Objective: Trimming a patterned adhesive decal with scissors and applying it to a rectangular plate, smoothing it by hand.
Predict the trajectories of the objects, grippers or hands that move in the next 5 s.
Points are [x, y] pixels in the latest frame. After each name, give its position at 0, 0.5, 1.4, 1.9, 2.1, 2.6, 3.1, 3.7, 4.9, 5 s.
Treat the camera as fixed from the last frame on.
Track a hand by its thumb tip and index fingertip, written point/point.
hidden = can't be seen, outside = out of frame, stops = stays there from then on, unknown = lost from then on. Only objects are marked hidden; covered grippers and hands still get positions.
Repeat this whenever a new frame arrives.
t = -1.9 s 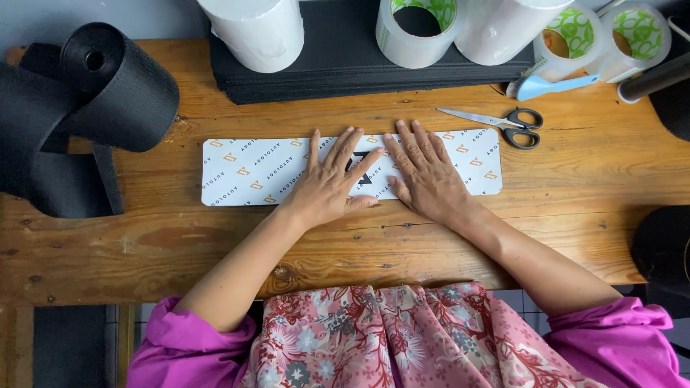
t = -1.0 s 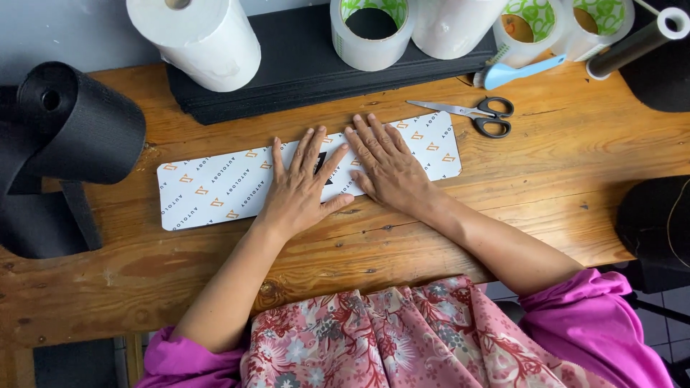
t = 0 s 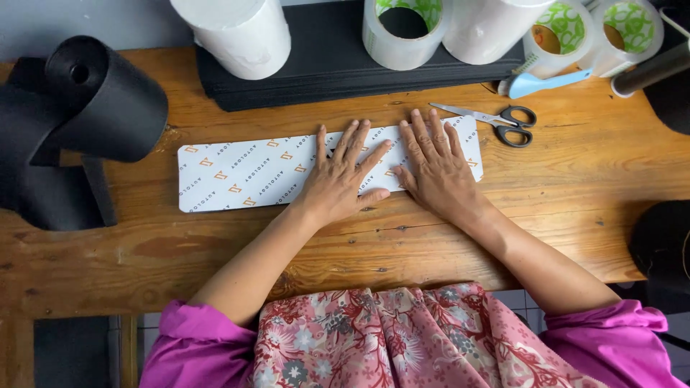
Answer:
left hand: [390, 193]/[389, 142] [328, 182]/[324, 138] [211, 190]/[189, 182] [257, 187]/[203, 158] [354, 192]/[329, 137] [405, 192]/[404, 139] [406, 191]/[407, 141] unknown
right hand: [395, 169]/[401, 122] [383, 168]/[380, 124] [383, 169]/[379, 124] [389, 164]/[382, 124] [389, 164]/[384, 123] [416, 161]/[410, 123] [471, 167]/[490, 143] [475, 164]/[489, 145] [365, 156]/[372, 107] [365, 156]/[373, 107]

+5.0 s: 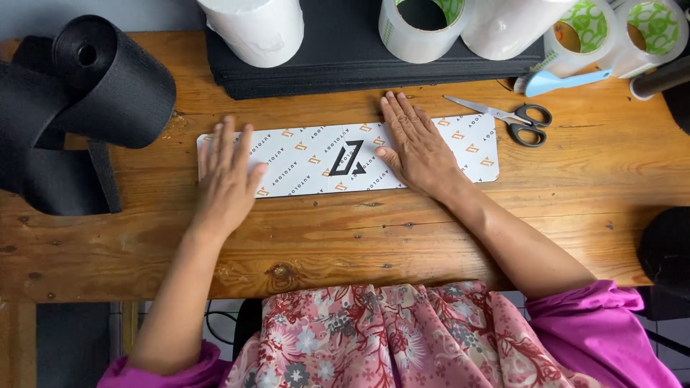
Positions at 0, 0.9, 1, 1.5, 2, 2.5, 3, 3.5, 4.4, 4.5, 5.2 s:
left hand: [263, 166]/[249, 126] [207, 173]/[197, 167] [204, 172]/[196, 167] [205, 173]/[195, 164] [221, 181]/[203, 165] [231, 193]/[205, 177] [364, 157]/[354, 112] [376, 161]/[359, 113] stops
right hand: [374, 150]/[384, 101] [375, 148]/[381, 102] [375, 147]/[382, 102] [375, 147]/[380, 101] [375, 147]/[381, 102] [377, 147]/[381, 103] [379, 144]/[382, 101] [389, 146]/[394, 102] [388, 174]/[392, 122] [364, 184]/[365, 135] [404, 178]/[413, 128]

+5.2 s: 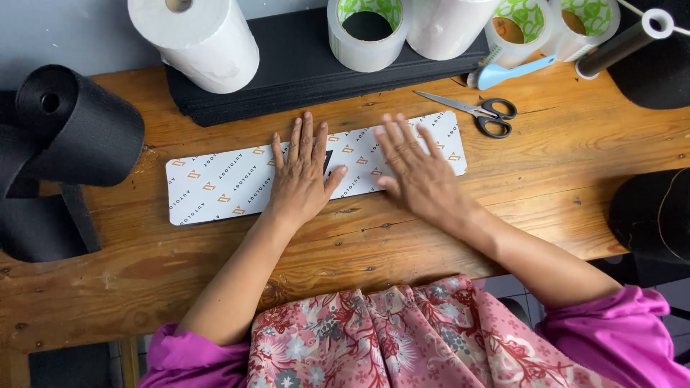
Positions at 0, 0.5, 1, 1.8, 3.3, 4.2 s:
left hand: [345, 168]/[324, 125] [345, 168]/[325, 124] [345, 168]/[324, 124] [346, 168]/[339, 128] stops
right hand: [374, 179]/[376, 130] [387, 156]/[392, 114] [386, 154]/[391, 114] [370, 193]/[351, 153] [384, 156]/[394, 113] [381, 196]/[379, 128]

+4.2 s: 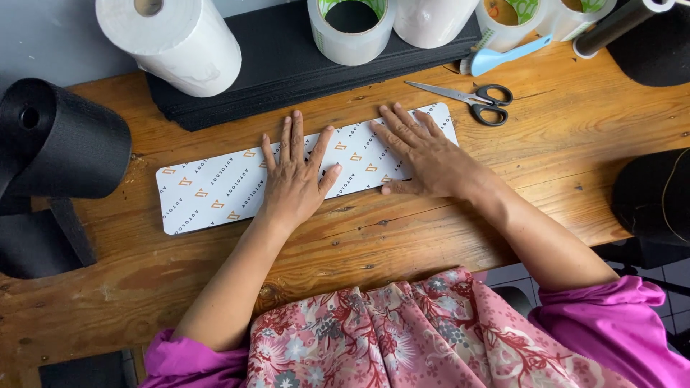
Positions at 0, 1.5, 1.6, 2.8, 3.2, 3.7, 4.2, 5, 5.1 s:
right hand: [376, 193]/[370, 123] [380, 189]/[358, 136] [372, 187]/[361, 135] [433, 172]/[462, 133] [413, 188]/[439, 141] [415, 186]/[438, 140] [419, 183]/[438, 140] stops

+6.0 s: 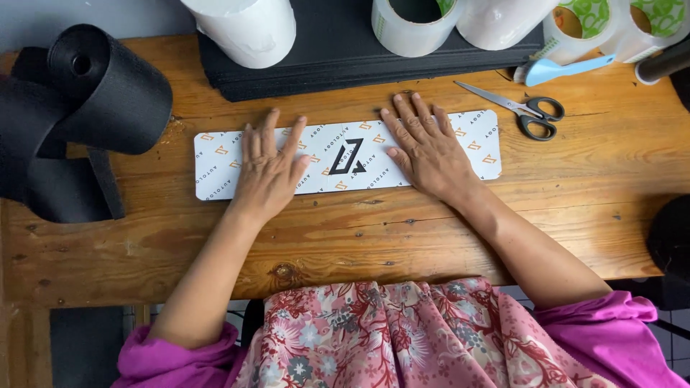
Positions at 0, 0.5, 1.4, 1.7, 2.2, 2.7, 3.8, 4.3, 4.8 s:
white patterned decal sheet: [347, 156] [360, 159] [435, 158] [439, 161] [435, 162] [432, 163] stops
left hand: [306, 158]/[301, 119] [250, 174]/[236, 138] [321, 178]/[304, 143] [312, 195]/[309, 153] [292, 173]/[312, 155] [306, 202]/[312, 158] [311, 239]/[310, 205] [306, 230]/[312, 206] [318, 225]/[309, 192]
right hand: [388, 151]/[382, 111] [400, 149]/[393, 111] [432, 168]/[444, 137] [434, 170]/[455, 137] [438, 170]/[454, 132] [437, 168]/[446, 136] [407, 189]/[397, 159] [395, 191]/[399, 157] [390, 192]/[401, 159]

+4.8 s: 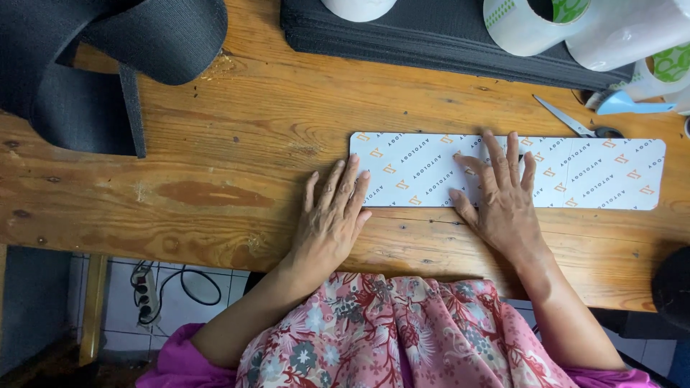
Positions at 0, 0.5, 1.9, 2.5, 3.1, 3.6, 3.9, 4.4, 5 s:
white patterned decal sheet: [507, 171] [507, 171] [514, 160] [513, 160] [511, 165] [518, 165] [518, 164] [519, 163] [518, 169]
left hand: [369, 211]/[368, 174] [366, 206]/[366, 173] [360, 133]/[354, 98] [359, 137]/[348, 94] [355, 139]/[346, 93] [357, 148]/[354, 89] [350, 146]/[351, 90] stops
right hand: [448, 191]/[463, 160] [429, 195]/[440, 144] [429, 183]/[447, 134] [431, 183]/[439, 136] [420, 201]/[430, 142] [423, 197]/[447, 128] [423, 196]/[448, 128] [422, 197]/[446, 128] [415, 202]/[439, 135]

